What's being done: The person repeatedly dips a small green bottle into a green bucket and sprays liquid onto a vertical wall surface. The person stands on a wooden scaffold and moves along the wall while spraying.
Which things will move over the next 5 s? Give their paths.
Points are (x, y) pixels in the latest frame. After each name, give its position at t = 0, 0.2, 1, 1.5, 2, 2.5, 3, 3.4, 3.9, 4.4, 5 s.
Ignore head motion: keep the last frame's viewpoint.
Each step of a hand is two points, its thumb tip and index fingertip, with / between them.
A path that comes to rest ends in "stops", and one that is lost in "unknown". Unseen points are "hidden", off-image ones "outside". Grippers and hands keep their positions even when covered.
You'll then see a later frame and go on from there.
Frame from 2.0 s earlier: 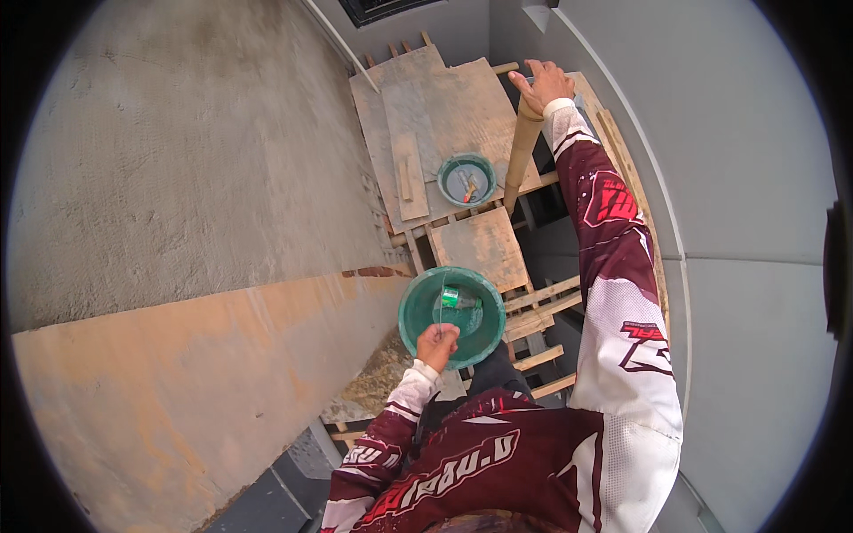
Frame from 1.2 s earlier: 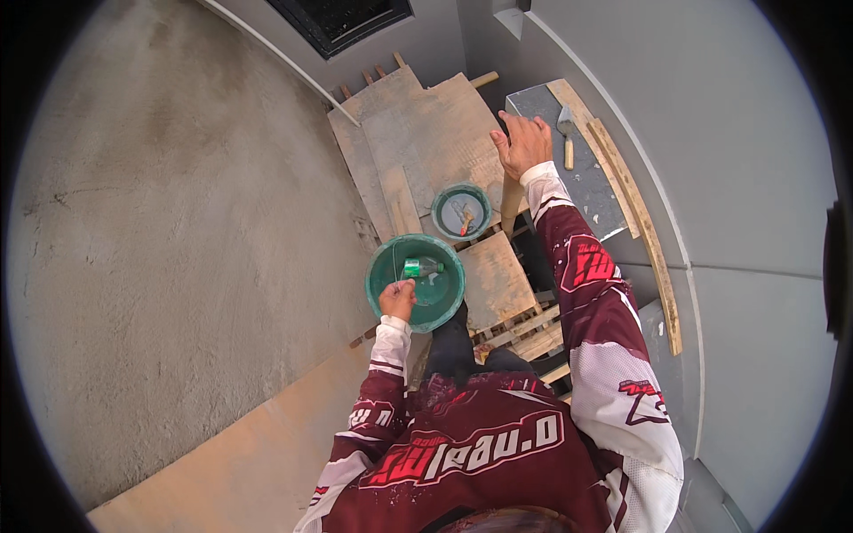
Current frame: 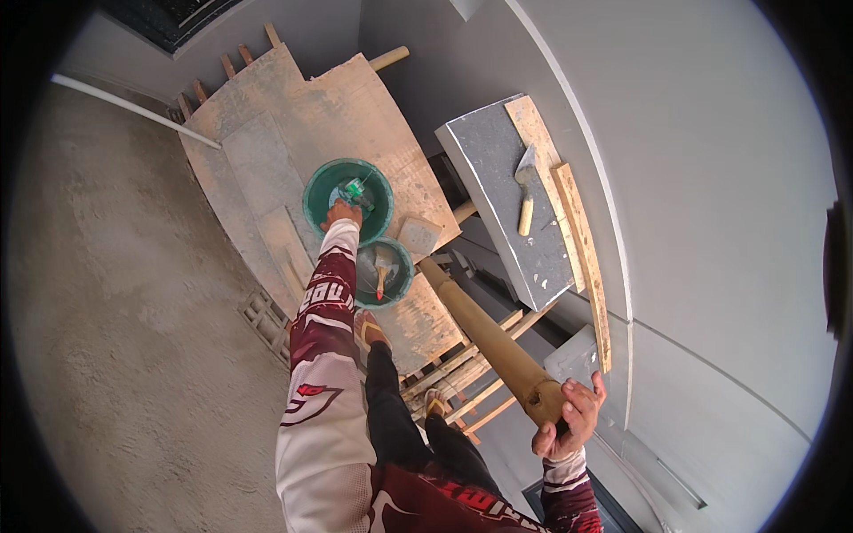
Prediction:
cement-stained green basin with a paintbrush inside: (381, 272) (381, 272) (377, 272) (390, 247) stops
left hand: (356, 210)/(346, 206) (360, 201)/(346, 197) (390, 282)/(385, 282) (393, 258)/(397, 258) (393, 284)/(397, 288) (359, 380)/(359, 384) (358, 372)/(357, 375) (390, 407)/(384, 405) (438, 466)/(426, 451) (451, 495)/(441, 489) (423, 502)/(414, 496)
right hand: (551, 421)/(568, 401) (554, 428)/(568, 403) (560, 433)/(572, 400) (560, 432)/(569, 399) (562, 426)/(569, 395) (556, 411)/(563, 392) (546, 402)/(560, 387) (529, 419)/(562, 393) (508, 436)/(502, 416) (523, 447)/(525, 432) (501, 428)/(504, 412)

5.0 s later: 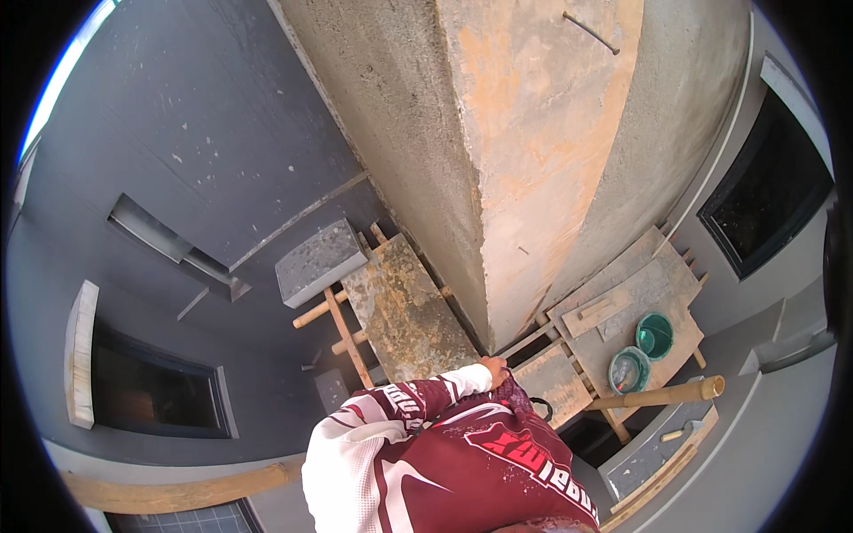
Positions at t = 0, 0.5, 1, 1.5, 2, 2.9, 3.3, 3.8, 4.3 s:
left hand: (508, 375)/(502, 369) (459, 305)/(444, 308) (414, 162)/(409, 165) (393, 134)/(358, 106) (469, 104)/(385, 10) (444, 221)/(437, 221) (463, 294)/(457, 290) (506, 386)/(496, 386) (523, 391)/(517, 383)
right hand: (552, 456)/(555, 459) (572, 431)/(574, 437) (579, 408)/(583, 412) (576, 389)/(581, 394) (558, 354)/(563, 357) (540, 331)/(547, 331) (533, 316)/(540, 316) (569, 381)/(572, 385) (513, 451)/(515, 457)

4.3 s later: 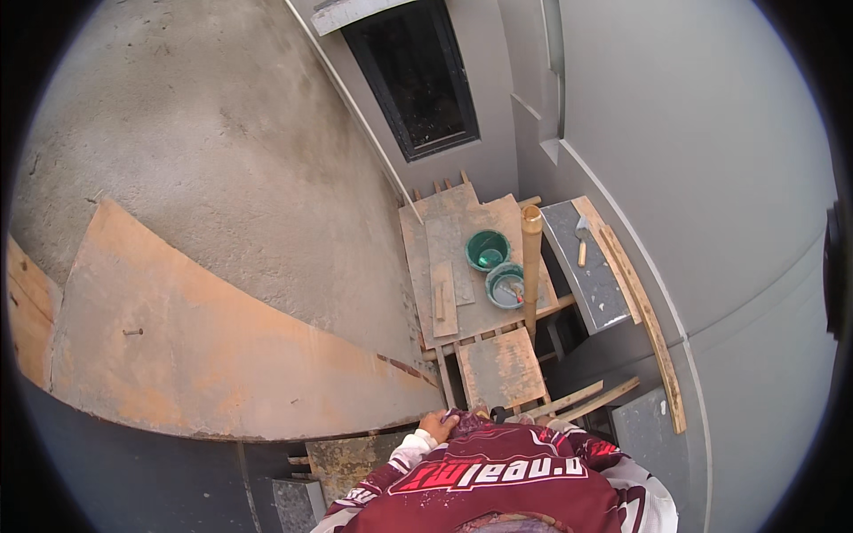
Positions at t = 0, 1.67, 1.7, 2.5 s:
left hand: (457, 419)/(450, 419) (450, 449)/(443, 448) (449, 448)/(443, 447) (442, 444)/(431, 443)
right hand: (530, 427)/(539, 424) (508, 465)/(511, 467) (507, 465)/(510, 468) (490, 465)/(492, 472)

